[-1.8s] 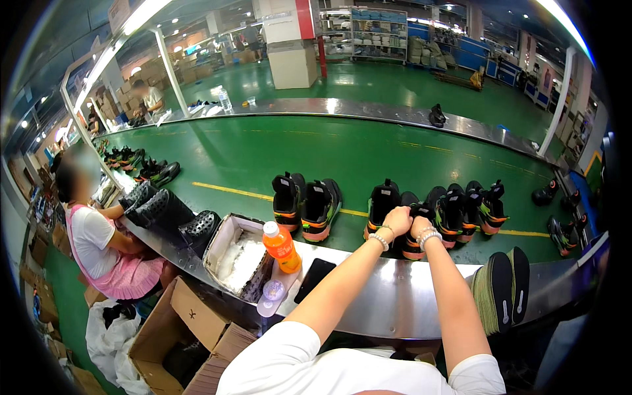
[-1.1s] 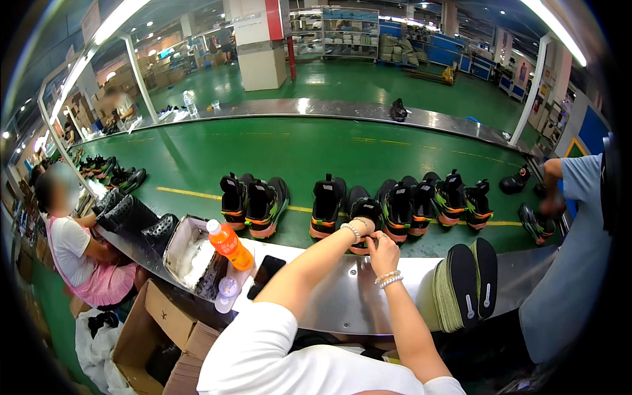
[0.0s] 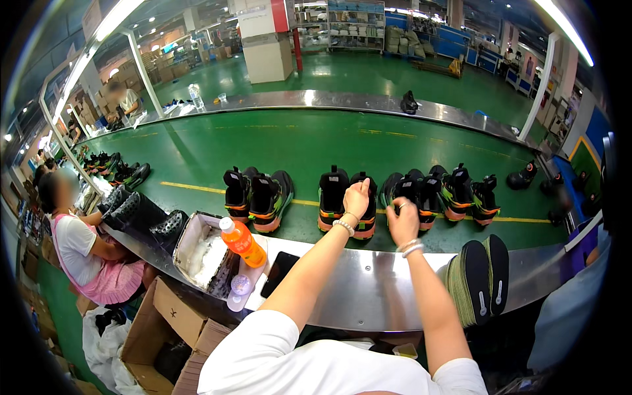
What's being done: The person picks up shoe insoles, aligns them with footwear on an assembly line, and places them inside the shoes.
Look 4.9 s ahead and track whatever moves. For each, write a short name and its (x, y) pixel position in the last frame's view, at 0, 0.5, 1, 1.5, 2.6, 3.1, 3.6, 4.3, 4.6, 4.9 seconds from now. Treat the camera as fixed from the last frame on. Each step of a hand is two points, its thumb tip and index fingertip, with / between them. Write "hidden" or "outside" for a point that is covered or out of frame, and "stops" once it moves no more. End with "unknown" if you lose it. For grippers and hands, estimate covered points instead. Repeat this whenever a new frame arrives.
black sneaker with orange heel: (398, 200) (405, 205) (405, 214) (409, 219) (405, 217) (395, 219) (391, 209) (385, 213) (383, 203) (383, 203)
black sneaker with orange heel: (426, 199) (426, 199) (426, 199) (426, 199) (426, 199) (426, 199) (426, 199) (426, 199) (421, 210) (418, 214)
black insole with pale underside: (476, 280) (476, 280) (481, 274) (483, 270) hidden hidden hidden hidden hidden hidden
black insole with pale underside: (498, 274) (498, 274) (498, 274) (498, 274) (498, 274) (498, 274) (498, 274) (506, 263) stops
left hand: (368, 178)/(366, 192) (398, 199)/(395, 198) (424, 226)/(420, 217) (419, 212)/(418, 203) (400, 205)/(401, 194) (396, 200)/(391, 190) (398, 217)/(396, 219) (391, 226)/(383, 224) (413, 214)/(408, 207) (425, 235)/(412, 228)
right hand: (389, 210)/(396, 205) (406, 219)/(414, 212) (475, 287)/(493, 266) (479, 292)/(497, 265) (405, 207)/(407, 206) (401, 216)/(400, 212) (402, 240)/(405, 230) (504, 269)/(518, 255) (502, 280)/(522, 260) (505, 270)/(522, 253)

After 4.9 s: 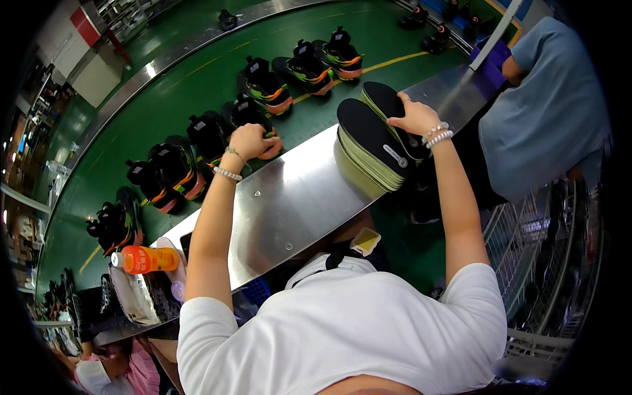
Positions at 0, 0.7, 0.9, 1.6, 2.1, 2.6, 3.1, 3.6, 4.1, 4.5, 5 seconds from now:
black sneaker with orange heel: (253, 126) (261, 127) (262, 130) (244, 132) (239, 138) (248, 128) (241, 141) (241, 144) (236, 141) stops
black sneaker with orange heel: (266, 87) (266, 87) (266, 87) (266, 87) (266, 87) (266, 87) (242, 91) (269, 85) (287, 98) stops
black sneaker with orange heel: (305, 70) (305, 70) (305, 70) (305, 70) (305, 70) (305, 70) (305, 70) (305, 70) (317, 83) (319, 88) (319, 88)
black insole with pale underside: (392, 112) (322, 121) (275, 113) hidden hidden hidden hidden hidden hidden hidden hidden
black insole with pale underside: (373, 135) (373, 135) (373, 135) (373, 135) (373, 135) (373, 135) (373, 135) (373, 135) (373, 135) (384, 120) (390, 118)
left hand: (275, 140)/(260, 142) (246, 125)/(237, 113) (243, 123)/(234, 111) (234, 130)/(233, 129) (225, 140)/(220, 131) (269, 129)/(268, 129) (255, 153)/(253, 159) (242, 156)/(239, 158) (214, 115)/(227, 120) (208, 111)/(217, 113) (210, 114)/(214, 116)
right hand: (390, 123)/(403, 96) (315, 113)/(318, 117) (264, 107)/(271, 114) (233, 131)/(238, 130) (233, 139)/(235, 136) (268, 152)/(268, 141) (251, 109)/(255, 96) (287, 93)/(290, 87) (301, 109)/(309, 95) (380, 114)/(387, 94) (397, 137)/(397, 102)

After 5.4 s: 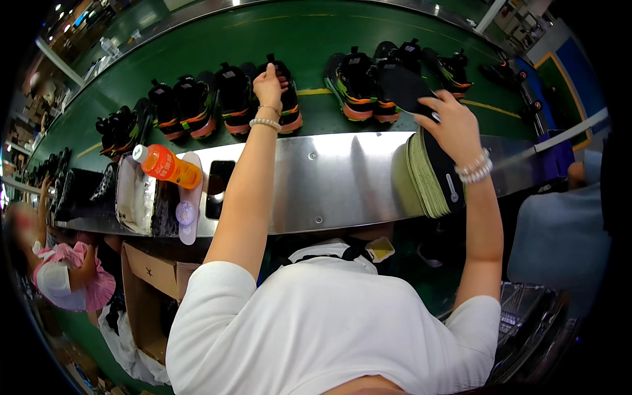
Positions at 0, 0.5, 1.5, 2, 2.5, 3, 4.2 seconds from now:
black sneaker with orange heel: (353, 86) (351, 87) (344, 83) (346, 85) (348, 92) (326, 85) (333, 95)
black insole with pale underside: (410, 92) (363, 84) hidden hidden hidden hidden hidden
black insole with pale underside: (456, 148) (456, 148) (456, 148) (456, 148) (456, 148) (456, 148) (483, 147)
left hand: (271, 63)/(281, 73) (270, 63)/(274, 67) (98, 202)/(106, 208) (298, 83)/(304, 81) (343, 99)/(344, 98) (324, 104)/(318, 103) (330, 79)/(329, 58)
right hand: (421, 118)/(426, 101) (372, 83)/(372, 80) (351, 100)/(353, 98) (344, 111)/(345, 106) (345, 120)/(347, 113) (327, 117)/(332, 110) (472, 163)/(491, 142)

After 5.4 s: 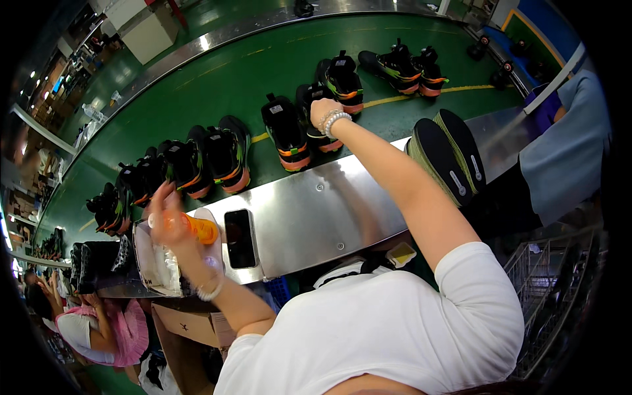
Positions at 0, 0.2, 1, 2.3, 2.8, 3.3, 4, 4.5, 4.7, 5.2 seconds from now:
black sneaker with orange heel: (319, 118) (327, 127) (313, 117) (304, 127) (292, 127) (299, 124) (287, 123) stops
black sneaker with orange heel: (342, 83) (342, 83) (342, 83) (342, 83) (341, 77) (370, 88) (383, 99) (383, 99) (383, 99) (375, 111)
black insole with pale underside: (442, 159) (442, 159) (442, 159) (442, 159) (442, 159) (442, 159) (462, 141) (404, 84) (397, 86) (382, 98)
left hand: (175, 205)/(167, 193) (316, 108)/(307, 84) (307, 105)/(299, 110) (305, 149)/(302, 150) (294, 124)/(289, 125) (285, 93)/(291, 105) (248, 132)/(246, 143) (143, 246)/(131, 241) (262, 122)/(258, 108) (359, 88)/(345, 93)
right hand: (313, 114)/(316, 114) (308, 118)/(311, 114) (305, 123)/(310, 121) (323, 138)/(330, 130) (349, 91)/(358, 81) (380, 110)/(386, 101) (451, 170)/(455, 132) (413, 93)/(412, 89) (395, 96)/(395, 94) (375, 111)/(379, 105)

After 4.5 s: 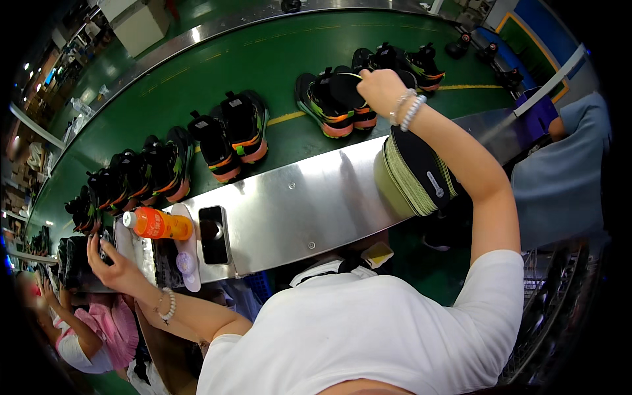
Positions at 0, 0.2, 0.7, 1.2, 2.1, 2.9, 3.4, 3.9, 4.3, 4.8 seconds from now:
black sneaker with orange heel: (325, 104) (325, 104) (336, 115) (339, 115) (316, 113) (314, 113) (311, 119) (307, 113) stops
black sneaker with orange heel: (360, 107) (360, 107) (360, 107) (360, 107) (360, 107) (360, 107) (360, 107) (360, 107) (340, 103) (337, 94)
black insole with pale underside: (351, 89) (347, 92) (333, 103) hidden hidden hidden hidden hidden hidden hidden
black insole with pale underside: (439, 149) (439, 149) (439, 149) (439, 149) (439, 149) (447, 141) (461, 139) (365, 90) hidden hidden
left hand: (104, 235)/(95, 230) (191, 133)/(191, 119) (324, 90)/(312, 94) (315, 107)/(315, 98) (331, 124)/(329, 118) (312, 97)/(312, 86) (307, 90)/(305, 86) (150, 194)/(151, 183) (127, 262)/(130, 269) (196, 228)/(203, 227)
right hand: (374, 97)/(375, 93) (357, 100)/(358, 97) (338, 114)/(343, 108) (314, 108)/(313, 105) (334, 131)/(332, 127) (448, 159)/(463, 138) (463, 135)/(478, 120) (364, 80)/(357, 82) (337, 100)/(340, 101) (324, 117)/(320, 108)

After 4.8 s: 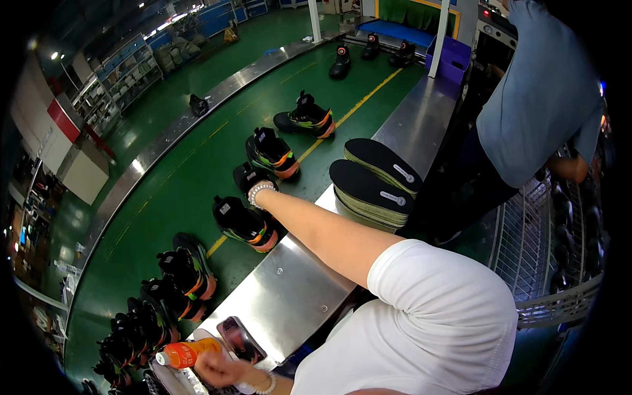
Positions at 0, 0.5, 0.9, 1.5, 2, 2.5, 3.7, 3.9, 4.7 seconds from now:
black sneaker with orange heel: (257, 188) (259, 189) (260, 194) (260, 207) (261, 208) (259, 208) (249, 205) stops
black sneaker with orange heel: (274, 154) (274, 154) (274, 154) (274, 154) (268, 160) (288, 146) (296, 167) (296, 167) (294, 172)
black insole with pale underside: (370, 187) (370, 187) (370, 187) (370, 187) (370, 187) (370, 187) (377, 165) (369, 169) (295, 162)
left hand: (203, 356)/(209, 352) (259, 188)/(261, 186) (269, 203)/(263, 206) (271, 221)/(271, 225) (241, 193)/(238, 191) (247, 198)/(253, 198) (190, 337)/(185, 331) (280, 209)/(274, 197) (280, 165)/(271, 164)
right hand: (263, 207)/(257, 200) (271, 202)/(274, 198) (281, 223)/(281, 194) (286, 224)/(283, 202) (283, 172)/(282, 158) (306, 155)/(309, 146) (381, 178)/(371, 148) (384, 190)/(372, 156) (311, 158)/(309, 155)

